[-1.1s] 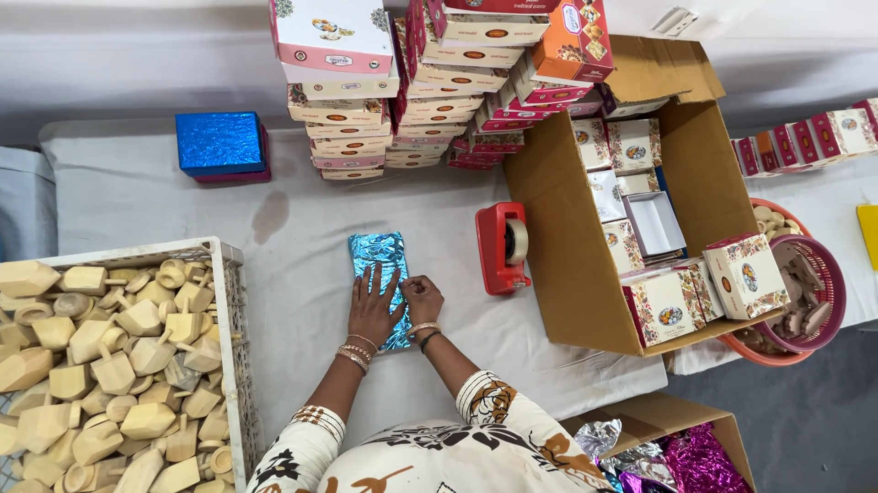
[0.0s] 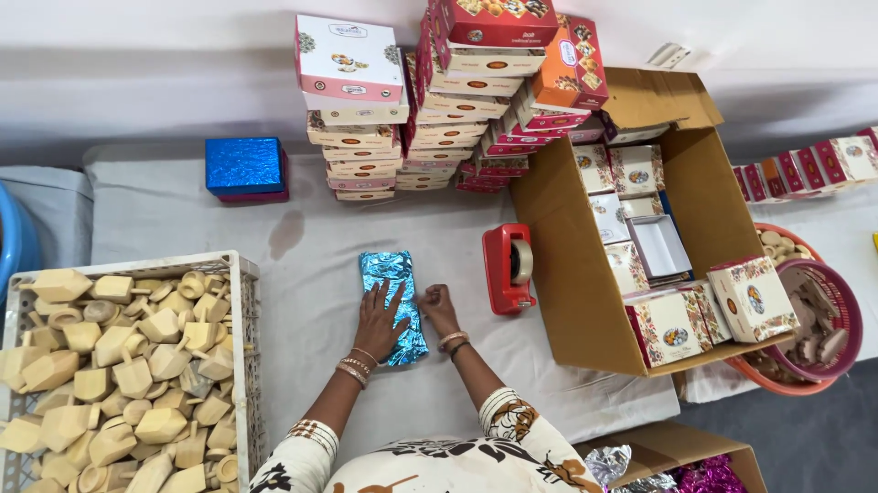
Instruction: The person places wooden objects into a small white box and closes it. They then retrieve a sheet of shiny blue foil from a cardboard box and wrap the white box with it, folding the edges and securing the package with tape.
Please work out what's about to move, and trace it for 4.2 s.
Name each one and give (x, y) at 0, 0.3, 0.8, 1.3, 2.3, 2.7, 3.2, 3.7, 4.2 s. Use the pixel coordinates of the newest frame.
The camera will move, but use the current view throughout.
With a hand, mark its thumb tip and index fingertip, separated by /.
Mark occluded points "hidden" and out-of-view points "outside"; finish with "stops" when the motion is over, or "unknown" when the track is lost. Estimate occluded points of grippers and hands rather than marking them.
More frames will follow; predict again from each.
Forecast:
box wrapped in light blue foil: (392, 307) (391, 314) (400, 290) (407, 296) (410, 282) stops
left hand: (410, 319)/(403, 283) (381, 289)/(362, 278) (389, 272)/(374, 258) (400, 286)/(388, 275) (399, 267)/(388, 258) (399, 267)/(387, 257) (397, 268)/(388, 256) (385, 265)/(383, 257) (387, 273)/(381, 267)
right hand: (415, 299)/(428, 290) (401, 290)/(413, 277) (408, 282)/(428, 256) (417, 287)/(426, 267) (422, 265)/(426, 257) (438, 256)/(438, 243) (400, 293)/(398, 266) stops

